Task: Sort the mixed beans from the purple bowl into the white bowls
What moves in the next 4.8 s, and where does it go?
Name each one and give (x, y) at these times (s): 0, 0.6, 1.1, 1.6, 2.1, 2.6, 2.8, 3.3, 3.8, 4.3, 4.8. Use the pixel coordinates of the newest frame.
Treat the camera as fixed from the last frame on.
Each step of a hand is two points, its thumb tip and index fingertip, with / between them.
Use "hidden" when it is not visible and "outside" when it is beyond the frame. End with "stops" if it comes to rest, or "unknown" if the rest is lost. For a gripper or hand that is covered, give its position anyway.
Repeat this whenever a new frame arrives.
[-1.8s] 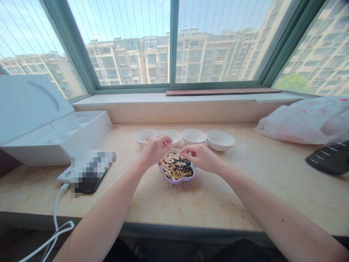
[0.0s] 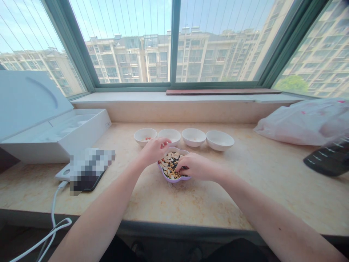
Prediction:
yellow soybean: hidden (185, 147) (190, 140) (187, 142) (195, 137) (195, 136) hidden hidden hidden hidden hidden
left hand: (168, 146)/(172, 145) (170, 151)/(172, 154) (173, 157)/(174, 163) (172, 158)/(174, 162) (172, 162)/(176, 165) (173, 161)/(176, 163) (171, 164)/(175, 166) (167, 171)/(170, 172) (165, 167)/(169, 170) unknown
right hand: (181, 172)/(177, 178) (184, 148)/(183, 146) (190, 138)/(189, 134) (184, 144)/(185, 143) (194, 138)/(193, 139) (196, 136)/(193, 138) (196, 138)/(193, 139) (189, 144)/(187, 146) (187, 147)/(184, 149) stops

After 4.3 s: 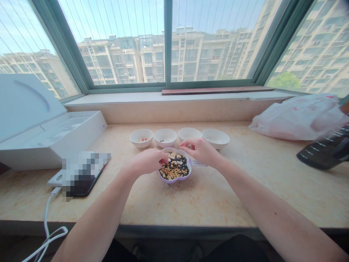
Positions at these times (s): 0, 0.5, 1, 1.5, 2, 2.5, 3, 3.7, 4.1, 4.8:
reddish bean: hidden hidden (162, 138) (167, 140) (169, 142) (148, 134) hidden hidden hidden hidden
right hand: (182, 148)/(180, 150) (182, 148)/(180, 151) (180, 150)/(178, 153) (180, 151)/(178, 152) (180, 151)/(178, 153) (180, 151)/(178, 153) (179, 153)/(177, 154) (185, 158)/(179, 161) (184, 159)/(181, 162) (180, 155)/(177, 158)

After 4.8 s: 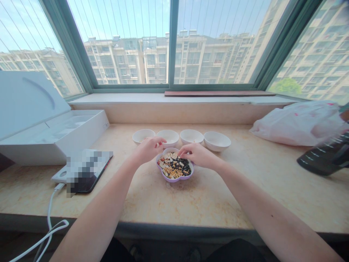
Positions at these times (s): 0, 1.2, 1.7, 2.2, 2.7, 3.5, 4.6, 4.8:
black bean: (178, 156) (188, 146) (186, 142) (191, 137) (167, 136) hidden hidden hidden
left hand: (164, 146)/(167, 145) (169, 151)/(171, 153) (168, 152)/(171, 153) (167, 154)/(169, 159) (167, 161)/(168, 164) (166, 162)/(169, 166) (174, 143)/(171, 141) (171, 141)/(168, 137)
right hand: (182, 156)/(178, 158) (187, 142)/(184, 140) (184, 144)/(184, 137) (191, 137)/(189, 134) (167, 137)/(167, 138) (173, 136)/(172, 139) (183, 146)/(183, 149) (183, 147)/(183, 150)

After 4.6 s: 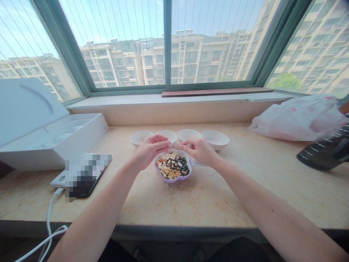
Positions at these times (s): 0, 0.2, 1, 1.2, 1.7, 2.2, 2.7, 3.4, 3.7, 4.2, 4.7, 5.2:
reddish bean: (167, 142) (166, 140) (171, 143) (171, 143) (169, 143) (159, 139) (141, 138) hidden hidden hidden hidden hidden
left hand: (170, 144)/(167, 142) (167, 142)/(164, 138) (170, 146)/(175, 145) (171, 144)/(175, 142) (169, 146)/(172, 146) (160, 139)/(161, 140) (141, 140)/(142, 139) (155, 142)/(158, 141) (158, 143)/(161, 142) (163, 146)/(165, 145) (163, 146)/(165, 145) (166, 154)/(168, 156)
right hand: (181, 147)/(181, 150) (180, 147)/(181, 150) (180, 149)/(179, 151) (180, 149)/(179, 151) (181, 148)/(179, 151) (180, 149)/(180, 151) (178, 154)/(177, 154) (170, 175)/(168, 179) (169, 176)/(169, 183) (168, 174)/(173, 177) (167, 171)/(169, 176) (185, 133)/(188, 141)

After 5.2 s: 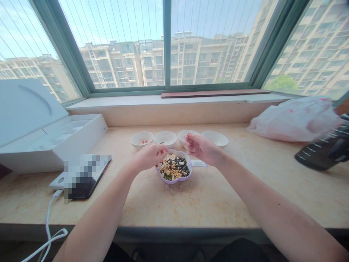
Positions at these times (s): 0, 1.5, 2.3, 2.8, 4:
green mung bean: (187, 138) (181, 143) (214, 135) hidden hidden
left hand: (167, 155)/(168, 157) (169, 160)/(172, 161) (166, 160)/(171, 162) (165, 158)/(168, 162) (167, 145)/(169, 145)
right hand: (185, 135)/(188, 142) (182, 144)/(181, 145) (215, 137)/(213, 138) (202, 135)/(200, 136) (182, 151)/(179, 154)

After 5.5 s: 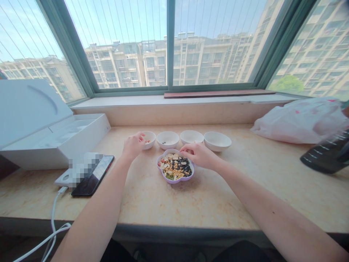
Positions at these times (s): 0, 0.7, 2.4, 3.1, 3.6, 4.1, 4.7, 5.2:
yellow soybean: hidden hidden hidden (194, 137) (191, 139) (184, 146) (196, 137) (196, 138)
left hand: (143, 141)/(145, 137) (160, 148)/(164, 148) (166, 162)/(169, 164) (167, 161)/(170, 163) (167, 160)/(171, 163) (166, 160)/(171, 163) (167, 162)/(169, 166) (169, 164)/(173, 166)
right hand: (182, 154)/(181, 157) (185, 151)/(183, 154) (175, 176)/(176, 180) (194, 131)/(194, 136) (190, 135)/(189, 139) (183, 147)/(182, 147) (197, 137)/(195, 139) (197, 138)/(196, 141)

